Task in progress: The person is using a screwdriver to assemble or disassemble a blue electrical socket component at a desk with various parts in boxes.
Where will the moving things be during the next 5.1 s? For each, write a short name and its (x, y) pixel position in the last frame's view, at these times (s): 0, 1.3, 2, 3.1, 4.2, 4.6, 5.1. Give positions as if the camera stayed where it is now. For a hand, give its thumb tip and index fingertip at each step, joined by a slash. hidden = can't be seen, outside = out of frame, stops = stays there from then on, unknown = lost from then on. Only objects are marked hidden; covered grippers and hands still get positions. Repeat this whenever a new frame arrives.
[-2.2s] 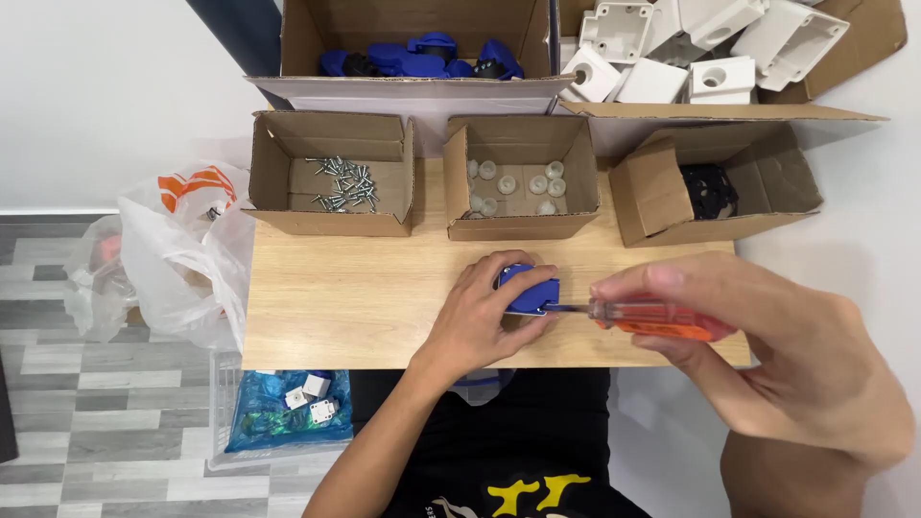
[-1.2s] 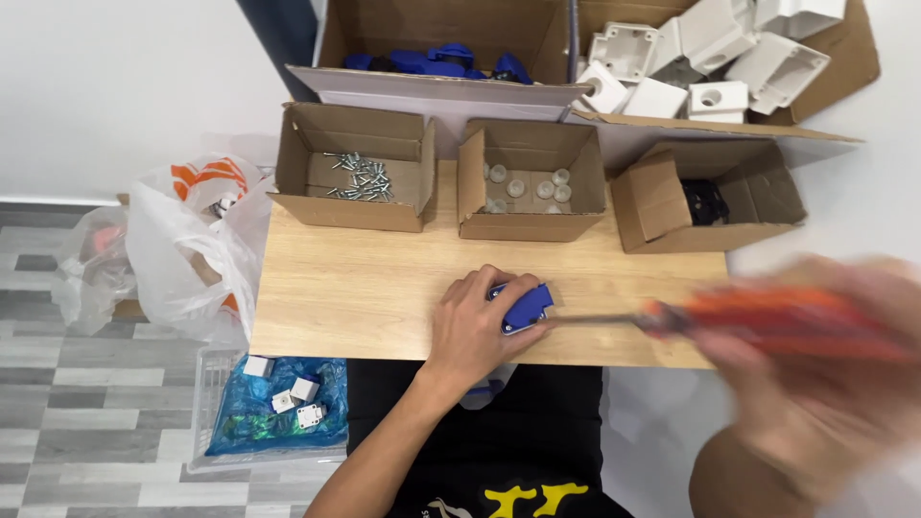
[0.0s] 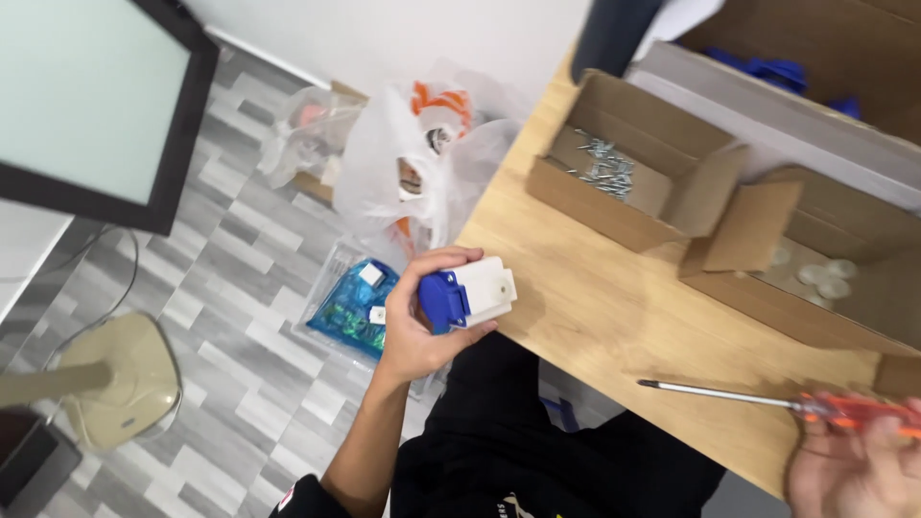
red-handled screwdriver: (799, 406) (840, 402) (753, 367) (690, 344) (729, 336) (721, 331) (721, 331)
assembled blue and white socket: (463, 296) (389, 423) (415, 324) hidden hidden hidden hidden
blue socket cover with black core: hidden hidden hidden hidden (733, 342) (689, 376) (698, 371)
left hand: (493, 324)/(461, 264) (378, 400)/(389, 412) (453, 350)/(459, 342) (759, 145)/(797, 88) (744, 390)/(777, 340) (707, 408)/(736, 355) (716, 398)/(738, 353)
right hand: (885, 417)/(896, 400) (883, 400)/(867, 373) (820, 385)/(870, 379) (742, 390)/(751, 373) (796, 390)/(815, 367) outside outside

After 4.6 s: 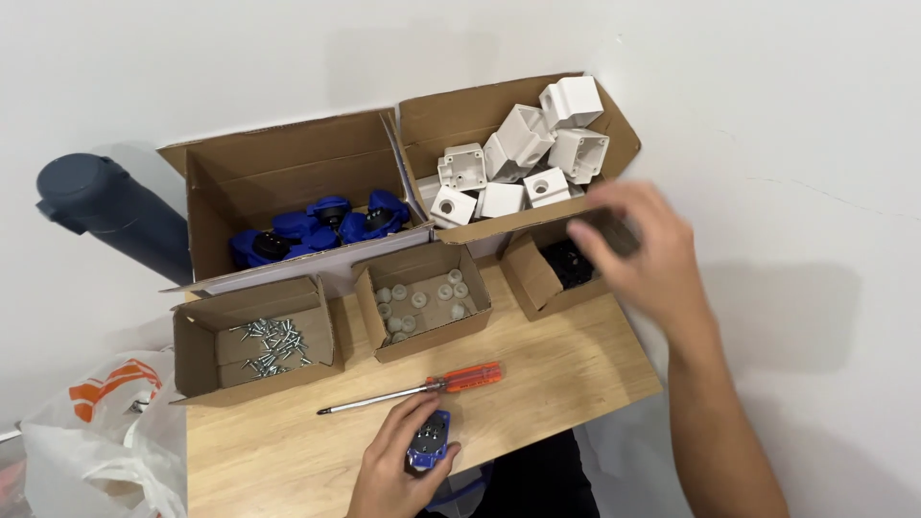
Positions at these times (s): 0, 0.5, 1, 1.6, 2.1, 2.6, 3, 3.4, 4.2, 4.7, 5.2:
blue socket cover with black core: (427, 440) (422, 436) (409, 438) (393, 433) (413, 462) (417, 449) (419, 445) stops
white socket housing: (578, 154) (572, 156) (504, 366) (462, 430) (539, 386) (551, 384) stops
black rubber gasket: hidden hidden hidden hidden hidden hidden hidden (593, 240) (599, 242) (601, 238) (556, 320)
left hand: (457, 447)/(438, 399) (451, 438)/(429, 403) (446, 445)/(405, 410) (428, 436)/(393, 398) (449, 466)/(411, 434) (456, 452)/(410, 420) (456, 448)/(411, 416) (455, 441)/(406, 412) (456, 440)/(408, 412) (455, 441)/(409, 412) (443, 464)/(412, 415)
right hand: (575, 224)/(583, 204) (569, 155)/(581, 137) (521, 376)/(520, 352) (452, 434)/(454, 425) (519, 394)/(522, 371) (569, 263)/(555, 249) (589, 251)/(568, 244) (602, 231)/(589, 221) (572, 246)/(593, 245) (591, 249)/(584, 224) (566, 345)/(577, 309)

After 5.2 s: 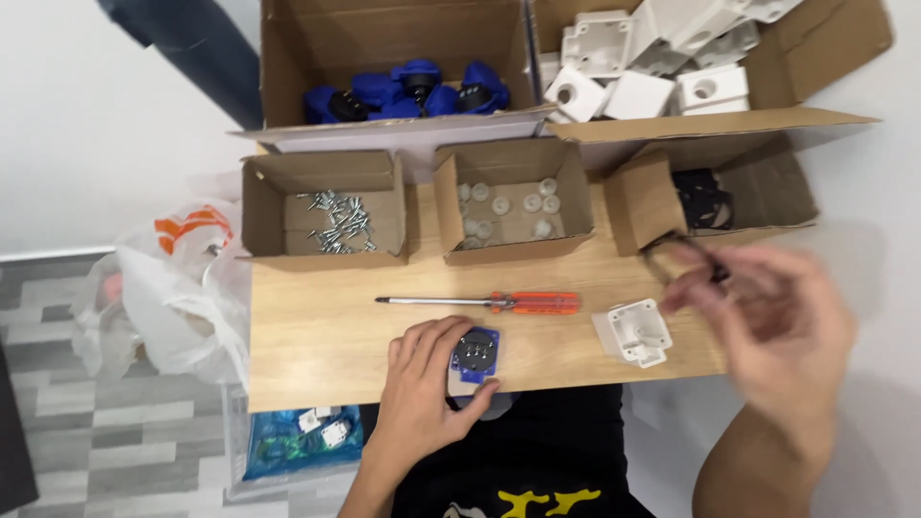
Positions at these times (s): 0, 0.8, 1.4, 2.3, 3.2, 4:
black rubber gasket: (682, 263) (495, 334) (478, 345) (481, 346) stops
right hand: (685, 296)/(718, 256) (501, 358)/(486, 354) (489, 373)/(473, 372) (504, 379)/(500, 365) (511, 365)/(504, 360) (505, 369)/(502, 359)

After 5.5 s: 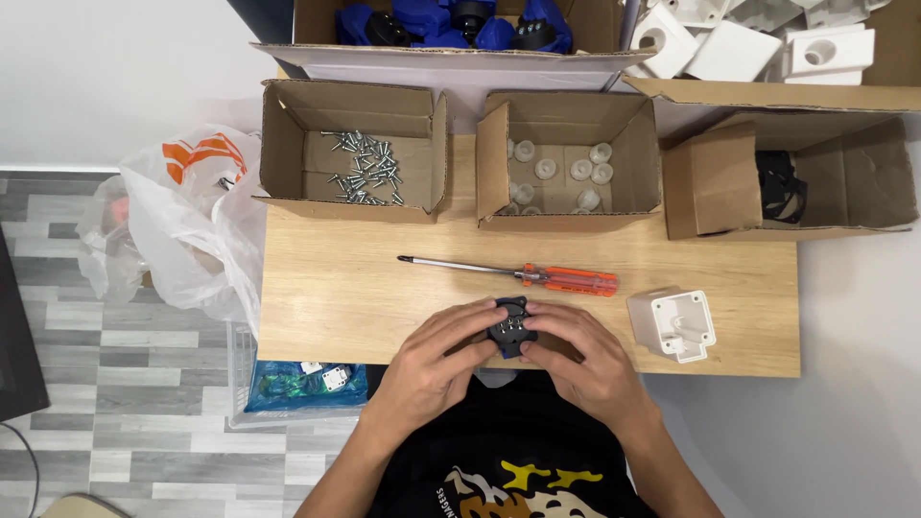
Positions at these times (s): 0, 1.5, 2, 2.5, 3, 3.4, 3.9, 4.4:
left hand: (493, 348)/(496, 348) (506, 359)/(505, 313) (503, 354)/(502, 316) (497, 342)/(502, 320) (489, 336)/(491, 323) (515, 360)/(501, 314) (512, 363)/(494, 317) (492, 353)/(504, 312)
right hand: (525, 352)/(522, 344) (526, 358)/(516, 351) (531, 328)/(523, 312) (532, 326)/(532, 313) (530, 333)/(534, 327) (536, 331)/(531, 318) (530, 345)/(529, 325) (535, 343)/(536, 323)

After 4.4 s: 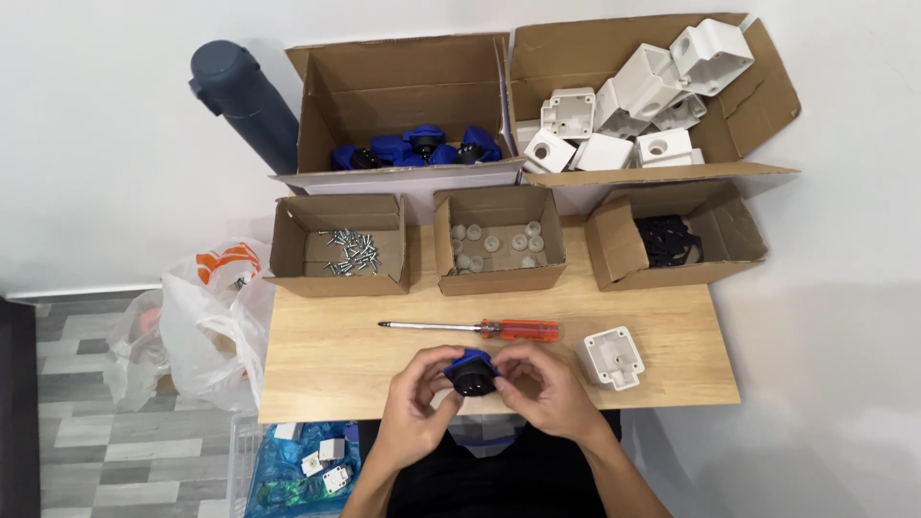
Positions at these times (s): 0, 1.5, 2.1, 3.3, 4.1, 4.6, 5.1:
blue socket cover with black core: (472, 373) (465, 377) (488, 381) (495, 404) (527, 418) (565, 372) (570, 353)
white socket housing: (610, 358) (567, 367) (556, 343) stops
black rubber gasket: (472, 376) (465, 379) (489, 381) (496, 401) (527, 415) hidden hidden
left hand: (460, 393)/(464, 355) (485, 422)/(465, 338) (500, 428)/(490, 344) (504, 452)/(486, 366) (523, 443)/(510, 397) (568, 405)/(550, 345) (579, 386)/(573, 333)
right hand: (497, 382)/(494, 364) (562, 398)/(588, 337) (509, 418)/(504, 402) (518, 432)/(524, 424) (549, 442)/(548, 419) (570, 410)/(591, 376) (615, 349)/(614, 330)

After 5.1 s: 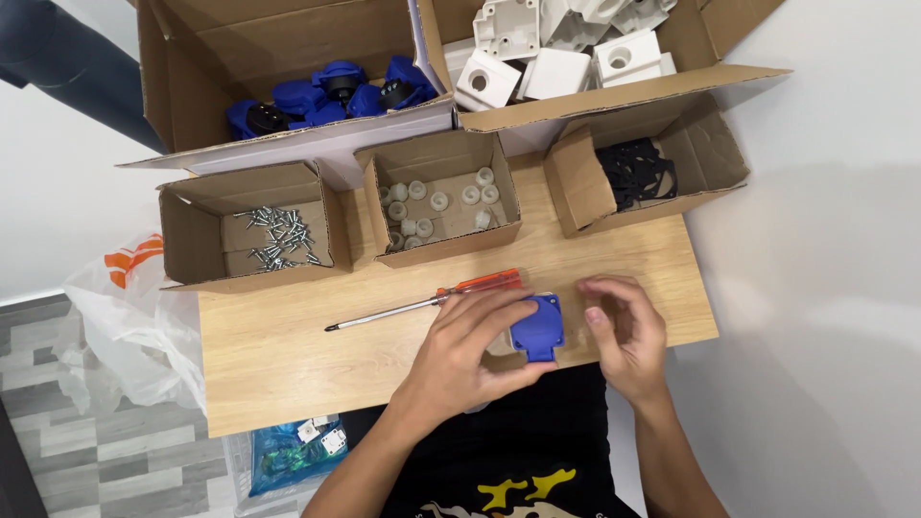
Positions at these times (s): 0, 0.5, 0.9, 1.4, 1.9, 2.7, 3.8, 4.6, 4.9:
blue socket cover with black core: (537, 327) (533, 324) (532, 325) (533, 326) (537, 306) (567, 298) (565, 306) stops
white socket housing: (514, 335) (513, 336) (510, 338) (521, 351) (515, 332) (530, 313) (526, 318) stops
small translucent white cap: (439, 200) (439, 200) (439, 200) (439, 200) (455, 236) (490, 315) (507, 319) stops
left hand: (550, 361)/(537, 305) (550, 358)/(534, 306) (548, 358)/(534, 313) (545, 360)/(532, 316) (438, 200)/(445, 197) (495, 330)/(486, 320) (516, 326)/(514, 306) (508, 326)/(521, 329) (512, 330)/(511, 311)
right hand: (588, 307)/(586, 285) (541, 362)/(547, 286) (533, 361)/(549, 290) (530, 357)/(532, 284) (528, 343)/(540, 282) (558, 332)/(591, 277) (554, 342)/(582, 280) stops

